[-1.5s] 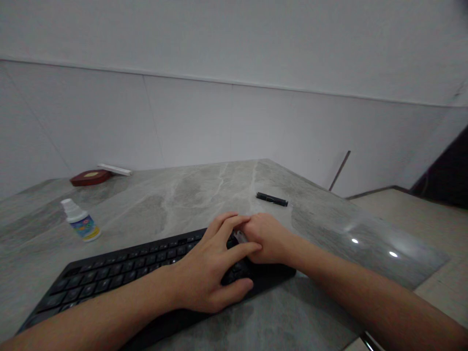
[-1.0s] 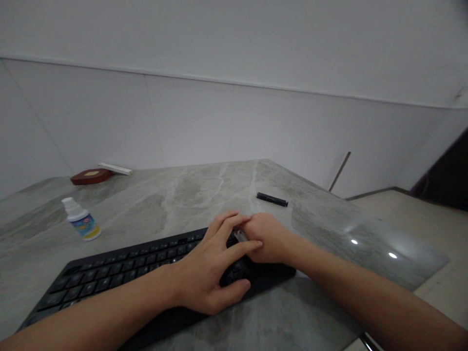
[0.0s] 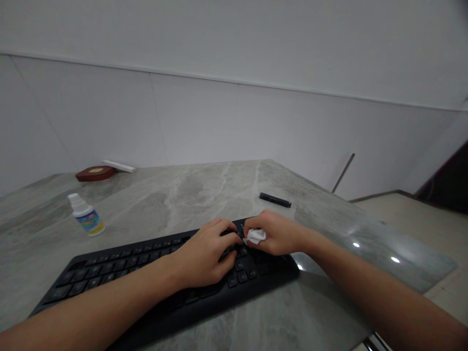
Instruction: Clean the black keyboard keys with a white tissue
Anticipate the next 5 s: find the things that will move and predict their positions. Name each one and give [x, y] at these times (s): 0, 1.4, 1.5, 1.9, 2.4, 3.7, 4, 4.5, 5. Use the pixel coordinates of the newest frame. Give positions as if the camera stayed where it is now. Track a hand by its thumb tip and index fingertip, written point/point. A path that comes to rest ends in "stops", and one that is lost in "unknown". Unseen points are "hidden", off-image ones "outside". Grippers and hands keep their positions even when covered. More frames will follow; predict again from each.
crumpled white tissue: [256, 236] [260, 219] [260, 220] [263, 231] [268, 236] [266, 228] [271, 231] [274, 234] [275, 223]
left hand: [234, 251]/[246, 247] [238, 268]/[256, 233] [240, 272]/[259, 232] [238, 276]/[261, 228] [243, 279]/[264, 249] [245, 279]/[258, 259] stops
right hand: [252, 244]/[250, 246] [255, 223]/[252, 222] [254, 226]/[250, 226] [259, 238]/[257, 241] [268, 248]/[265, 248] [265, 237]/[261, 236] [272, 242]/[266, 240] [278, 246]/[274, 246] [279, 233]/[278, 233]

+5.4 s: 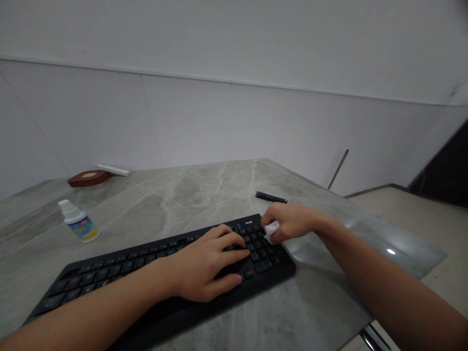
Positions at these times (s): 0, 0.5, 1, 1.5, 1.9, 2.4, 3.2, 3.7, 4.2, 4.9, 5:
crumpled white tissue: [271, 228] [274, 213] [272, 230] [270, 226] [269, 222] [270, 222] [270, 222] [271, 218] [271, 222] stops
right hand: [275, 239]/[272, 238] [277, 223]/[276, 224] [273, 240]/[269, 240] [273, 233]/[273, 233] [271, 232]/[270, 232] [272, 233]/[264, 232] [272, 233]/[269, 231] [274, 226]/[274, 225] [272, 233]/[268, 232] stops

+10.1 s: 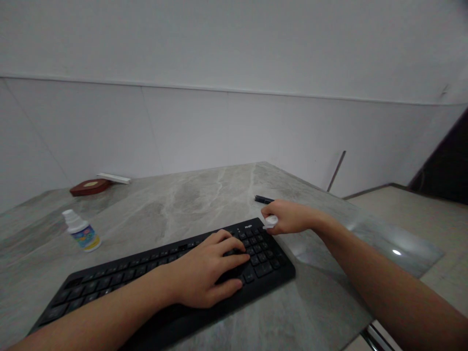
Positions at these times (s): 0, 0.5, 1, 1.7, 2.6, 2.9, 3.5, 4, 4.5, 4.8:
crumpled white tissue: [271, 221] [265, 222] [272, 217] [269, 233] [272, 226] [271, 226] [277, 223] [273, 225] stops
right hand: [270, 232]/[270, 229] [264, 230]/[266, 228] [276, 226]/[276, 226] [271, 245]/[265, 243] [277, 239]/[279, 234] [273, 240]/[276, 235] [282, 236]/[274, 236] [276, 240]/[273, 239] stops

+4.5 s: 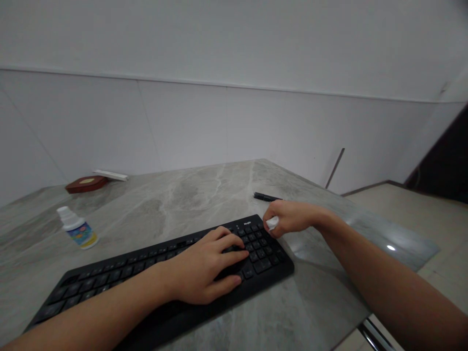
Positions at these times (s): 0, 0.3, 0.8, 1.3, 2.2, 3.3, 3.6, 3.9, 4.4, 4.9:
crumpled white tissue: [272, 223] [271, 221] [270, 218] [268, 213] [267, 226] [262, 230] [266, 227] [260, 219] [236, 231] [101, 233]
left hand: [238, 281]/[252, 259] [239, 281]/[254, 260] [239, 281]/[253, 260] [237, 280]/[256, 256] [226, 241]/[239, 210] [229, 250]/[244, 223] [238, 278]/[248, 243] [238, 263]/[236, 227] [229, 246]/[233, 223] [111, 232]/[119, 216]
right hand: [276, 236]/[273, 237] [274, 233]/[273, 235] [270, 232]/[267, 234] [262, 231]/[260, 229] [269, 239]/[266, 236] [263, 242]/[258, 239] [268, 237]/[266, 237] [257, 226]/[258, 226] [229, 238]/[226, 230] [199, 251]/[191, 224]

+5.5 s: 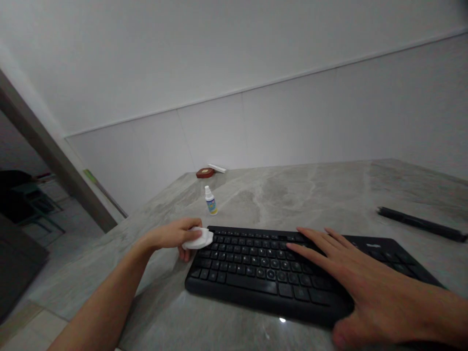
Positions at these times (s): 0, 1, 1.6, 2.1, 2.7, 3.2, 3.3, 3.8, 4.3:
crumpled white tissue: [200, 238] [232, 252] [222, 253] [224, 229] [227, 258] [227, 251] stops
left hand: [209, 232]/[201, 239] [237, 253]/[240, 256] [225, 249]/[227, 258] [224, 226]/[228, 211] [219, 254]/[231, 256] [230, 253]/[238, 251] [231, 252]/[239, 252] [233, 255]/[239, 258] [234, 255]/[239, 257]
right hand: [340, 340]/[291, 247] [384, 329]/[316, 238] [377, 321]/[315, 239] unknown

